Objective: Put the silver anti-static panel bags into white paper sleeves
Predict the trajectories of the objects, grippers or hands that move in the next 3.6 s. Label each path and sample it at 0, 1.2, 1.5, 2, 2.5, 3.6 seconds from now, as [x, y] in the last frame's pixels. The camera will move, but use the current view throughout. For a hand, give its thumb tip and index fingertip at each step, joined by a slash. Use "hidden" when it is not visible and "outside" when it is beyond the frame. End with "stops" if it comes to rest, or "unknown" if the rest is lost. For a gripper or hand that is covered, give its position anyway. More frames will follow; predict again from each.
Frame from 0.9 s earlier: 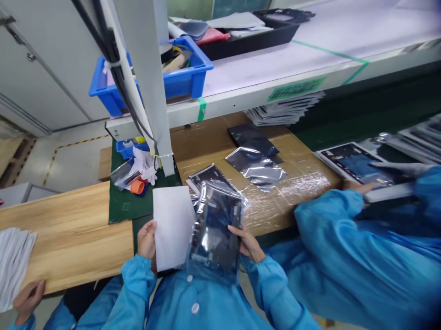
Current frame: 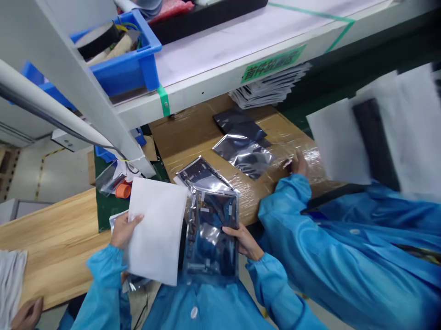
silver anti-static panel bag: [212, 236] [195, 252] [186, 254] [176, 245] [171, 230] [178, 226]
white paper sleeve: [156, 229] [142, 224] [145, 221] [143, 218] [147, 219] [121, 232]
left hand: [145, 215]/[142, 215] [145, 235]/[147, 232] [152, 233]/[154, 228] [143, 254]/[144, 251] [148, 258]/[151, 255] [154, 222]/[161, 220]
right hand: [222, 229]/[221, 225] [201, 240]/[203, 236] [190, 239]/[193, 235] [179, 231]/[184, 228] [174, 220]/[179, 218] [160, 241]/[164, 241]

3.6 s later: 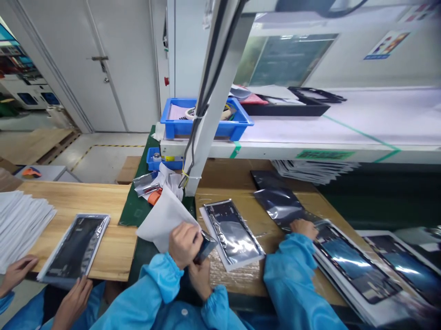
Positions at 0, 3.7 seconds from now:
white paper sleeve: [165, 222] [196, 220]
left hand: [196, 227]/[202, 228] [224, 242]/[217, 251]
right hand: [185, 251]/[185, 254] [232, 211]/[233, 213]

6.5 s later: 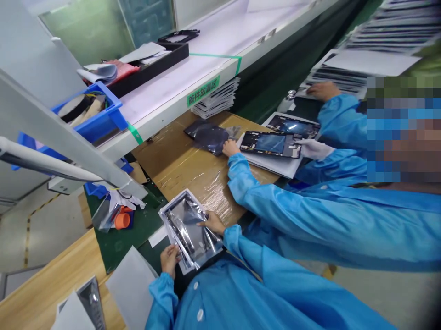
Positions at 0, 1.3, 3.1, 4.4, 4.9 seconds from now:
silver anti-static panel bag: [191, 230] [192, 237] [188, 247] [184, 255] [180, 242]
white paper sleeve: [186, 233] [186, 236] hidden [150, 248] [152, 248]
right hand: [199, 208]/[200, 205] [196, 220]/[206, 219] [201, 229]/[200, 222] [187, 237]/[189, 233] [178, 235]/[183, 238]

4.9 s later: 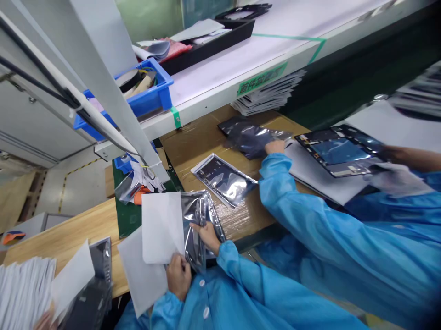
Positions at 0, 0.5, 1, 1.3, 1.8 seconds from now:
silver anti-static panel bag: [195, 229] [178, 235] [182, 240] [186, 241] [200, 226]
white paper sleeve: [163, 227] [137, 229] [140, 231] [145, 231] [174, 201]
left hand: [182, 263]/[185, 266] [153, 215]/[150, 212] [151, 216]/[155, 212] [167, 223]/[174, 221] [173, 246]/[173, 250]
right hand: [190, 223]/[194, 227] [177, 241]/[180, 249] [183, 247]/[184, 246] [183, 245]/[188, 251] [192, 226]/[195, 226]

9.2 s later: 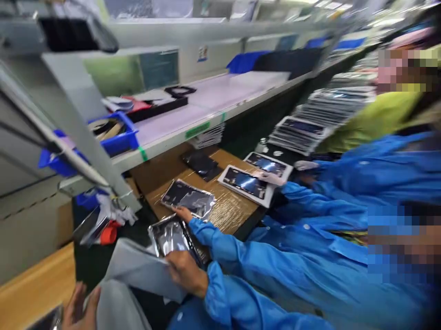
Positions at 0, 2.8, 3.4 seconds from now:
white paper sleeve: [146, 269] [90, 320] [90, 320]
silver anti-static panel bag: [172, 238] [173, 261] [189, 255]
white paper sleeve: hidden [171, 265] [140, 273]
left hand: [98, 294]/[85, 292] [163, 265]/[158, 264] [127, 276]/[128, 279]
right hand: [164, 270]/[162, 274] [177, 255]/[183, 253] [194, 251]/[195, 248]

